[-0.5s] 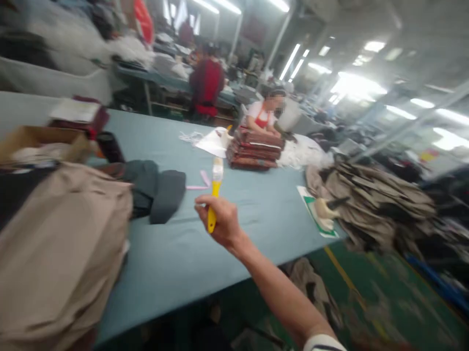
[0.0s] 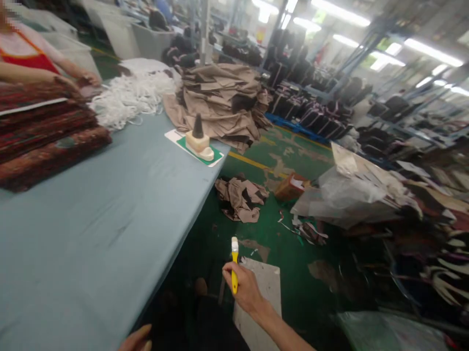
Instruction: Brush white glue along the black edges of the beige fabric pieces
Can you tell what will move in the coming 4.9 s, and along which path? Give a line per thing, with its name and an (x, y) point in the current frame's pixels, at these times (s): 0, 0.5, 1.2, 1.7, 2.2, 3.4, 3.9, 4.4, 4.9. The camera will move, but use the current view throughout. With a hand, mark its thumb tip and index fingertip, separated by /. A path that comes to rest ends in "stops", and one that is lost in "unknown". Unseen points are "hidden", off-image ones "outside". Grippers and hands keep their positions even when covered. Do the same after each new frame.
yellow-handled brush: (234, 264) (256, 245) (258, 220) (257, 217) (255, 215) (332, 140) (312, 122) (315, 150) (322, 142)
beige fabric piece with black edge: (236, 203) (236, 203) (236, 203) (233, 195) (240, 191) (276, 184) (274, 172) (276, 175) (288, 168)
right hand: (225, 271)/(222, 274) (248, 246)/(245, 248) (254, 217)/(252, 218) unknown

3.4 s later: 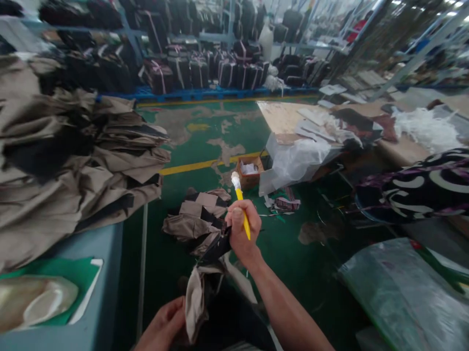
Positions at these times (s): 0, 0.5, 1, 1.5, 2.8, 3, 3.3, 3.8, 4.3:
yellow-handled brush: (241, 205) (163, 224) (223, 233) (230, 203) (231, 201) (229, 196) (229, 195) (211, 199) (190, 230)
beige fabric piece with black edge: (211, 273) (192, 275) (206, 245) (217, 221) (251, 232) (247, 227) (239, 223) (220, 242) (200, 256)
left hand: (196, 305)/(190, 309) (164, 306)/(160, 310) (188, 227)/(194, 233) (213, 231)/(217, 232) (200, 240)/(209, 221) (207, 223)/(215, 202) (212, 226)/(216, 217) (187, 259)/(199, 245) (174, 287)/(187, 269)
right hand: (235, 208)/(227, 213) (134, 246)/(152, 242) (201, 265)/(202, 242) (224, 218)/(218, 217) (228, 205)/(234, 217) (233, 198)/(233, 208) (225, 202)/(227, 211) (205, 218)/(199, 220) (183, 251)/(176, 257)

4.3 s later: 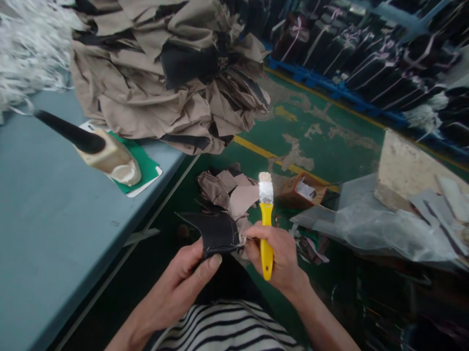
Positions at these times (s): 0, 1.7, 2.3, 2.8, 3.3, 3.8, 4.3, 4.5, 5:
yellow-handled brush: (267, 224) (117, 175) (124, 172) (120, 189) (118, 200) (136, 233) (179, 241) (197, 247) (187, 244)
beige fabric piece with black edge: (227, 230) hidden (86, 284) (75, 279) (95, 257) (113, 254) (161, 249) (164, 244) (160, 242)
right hand: (246, 236)/(241, 239) (109, 171)/(117, 180) (114, 166)/(126, 173) (120, 194)/(118, 193) (114, 207)/(112, 201) (133, 248)/(130, 231) (188, 223)/(175, 239) (203, 222)/(199, 244) (195, 225)/(192, 243)

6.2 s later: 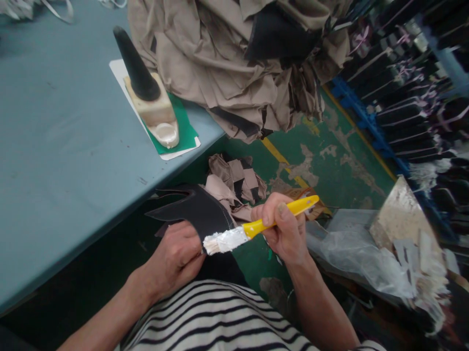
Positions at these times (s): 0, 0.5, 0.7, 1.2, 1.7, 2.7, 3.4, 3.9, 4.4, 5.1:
yellow-handled brush: (259, 226) (249, 217) (244, 226) (265, 219) (271, 228) (379, 288) hidden hidden hidden hidden
beige fabric piece with black edge: (209, 211) (204, 210) (203, 211) (198, 211) (202, 217) (235, 259) outside hidden hidden hidden
left hand: (201, 239)/(198, 263) (197, 242)/(195, 267) (193, 243)/(191, 269) (188, 251)/(186, 271) (190, 256)/(189, 278) (217, 251)/(227, 253) outside/(243, 314) unknown
right hand: (277, 202)/(263, 225) (263, 195)/(252, 221) (258, 196)/(250, 221) (279, 195)/(270, 221) (289, 204)/(277, 228) unknown

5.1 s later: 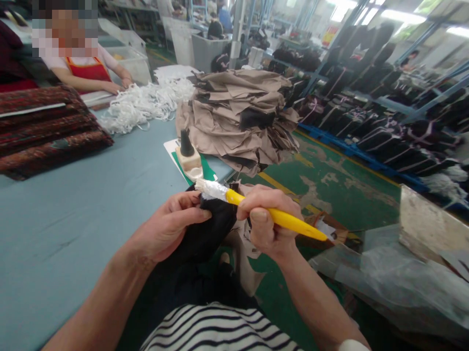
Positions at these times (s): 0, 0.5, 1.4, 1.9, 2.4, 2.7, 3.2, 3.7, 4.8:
yellow-handled brush: (258, 208) (302, 201) hidden hidden (363, 191) (347, 225) (302, 202) (292, 188) (288, 187)
beige fabric piece with black edge: (224, 224) (243, 235) (297, 184) (317, 165) (299, 232) (291, 238) (270, 211) (263, 207) (263, 201)
left hand: (219, 218)/(220, 205) (237, 231)/(238, 216) (193, 238)/(198, 231) (247, 230)/(249, 229) (290, 207)/(284, 214) (276, 211)/(277, 215) (245, 197)/(256, 213) (252, 211)/(251, 207) (244, 210)/(247, 196)
right hand: (251, 218)/(238, 224) (293, 208)/(278, 200) unknown

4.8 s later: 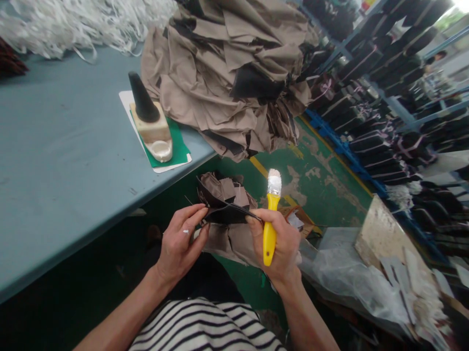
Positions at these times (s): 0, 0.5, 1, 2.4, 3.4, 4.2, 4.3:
yellow-handled brush: (272, 216) (257, 206) (298, 201) (264, 244) (253, 214) (259, 235) (260, 230)
beige fabric piece with black edge: (232, 224) (230, 218) (240, 218) (215, 223) (210, 214) (202, 223) (202, 223)
left hand: (205, 225)/(210, 210) (229, 224)/(235, 227) (227, 234)/(244, 237) (200, 235)/(202, 256) (192, 233)/(199, 248) (186, 245)/(189, 262) (187, 245)/(190, 263)
right hand: (251, 217)/(248, 217) (236, 214)/(235, 213) (311, 218)/(277, 192) (271, 257)/(256, 259) (264, 209)/(250, 222) (269, 225)/(254, 236) (267, 226)/(253, 237)

